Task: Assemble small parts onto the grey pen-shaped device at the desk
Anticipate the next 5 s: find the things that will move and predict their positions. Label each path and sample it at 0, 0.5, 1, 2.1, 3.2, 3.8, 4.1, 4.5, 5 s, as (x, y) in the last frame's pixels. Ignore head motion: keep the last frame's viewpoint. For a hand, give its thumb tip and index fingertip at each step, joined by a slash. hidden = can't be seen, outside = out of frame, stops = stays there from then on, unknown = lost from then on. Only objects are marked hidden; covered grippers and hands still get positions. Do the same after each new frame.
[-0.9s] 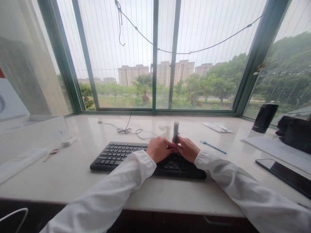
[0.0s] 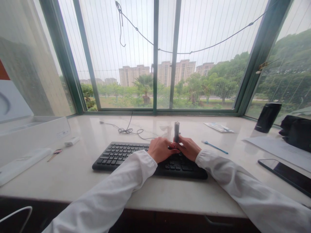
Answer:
left hand: (180, 151)/(174, 148) (177, 151)/(174, 147) (173, 148)/(173, 148) (174, 150)/(172, 149) (179, 150)/(175, 148) stops

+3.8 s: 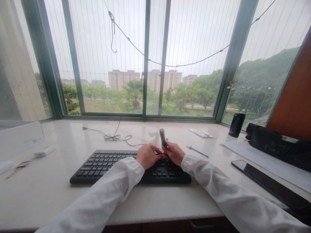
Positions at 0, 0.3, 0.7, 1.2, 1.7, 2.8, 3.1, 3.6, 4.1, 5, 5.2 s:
grey pen-shaped device: (163, 138) (163, 138) (162, 139) (162, 138) (174, 128) (168, 132) (167, 134) (171, 131) (174, 148) stops
left hand: (166, 156)/(161, 153) (165, 156)/(161, 153) (165, 157)/(162, 154) (166, 157)/(162, 154) (166, 155)/(163, 153) (166, 151)/(163, 142) (167, 152)/(164, 144) (166, 151)/(163, 144) (163, 152)/(160, 145) (155, 148)/(151, 145) (155, 149)/(152, 146)
right hand: (162, 147)/(163, 150) (162, 147)/(163, 150) (162, 147)/(163, 150) (162, 147)/(163, 149) (169, 136)/(168, 139) (168, 140)/(170, 142) (163, 148)/(170, 146) (169, 134)/(173, 143) (179, 150)/(180, 149) (160, 133)/(160, 133) (167, 138)/(167, 136)

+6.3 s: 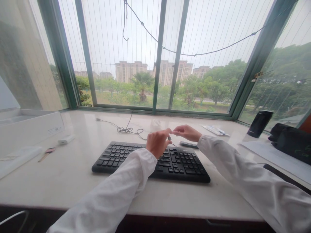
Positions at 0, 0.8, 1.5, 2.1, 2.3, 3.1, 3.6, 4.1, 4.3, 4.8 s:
right hand: (173, 133)/(173, 134) (177, 136)/(180, 138) (178, 136)/(184, 138) (178, 133)/(183, 136) (180, 133)/(182, 135) (177, 135)/(182, 137) (177, 134)/(182, 137) (178, 136)/(181, 136) (179, 136)/(181, 136) (179, 133)/(184, 135)

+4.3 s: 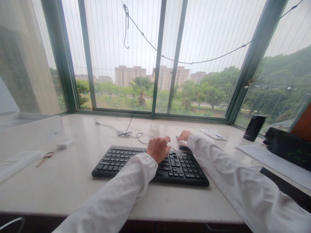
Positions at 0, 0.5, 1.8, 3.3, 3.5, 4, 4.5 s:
grey pen-shaped device: (186, 148) (186, 148) (188, 141) (181, 142) stops
left hand: (171, 147)/(169, 142) (171, 147)/(169, 142) (171, 146)/(168, 147) (172, 152)/(171, 151) (178, 159)/(174, 152) (181, 176)/(179, 156) (180, 183)/(181, 158)
right hand: (178, 140)/(180, 140) (178, 137)/(183, 139) (182, 154)/(180, 150) (178, 158)/(177, 154) stops

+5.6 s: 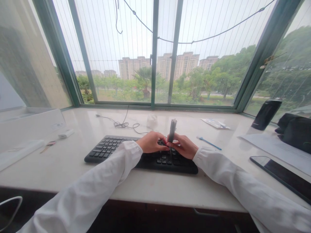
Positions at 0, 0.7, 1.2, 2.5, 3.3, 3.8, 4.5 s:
left hand: (169, 150)/(167, 146) (169, 151)/(169, 148) (169, 150)/(168, 148) (170, 151)/(169, 148) (166, 168)/(168, 148) stops

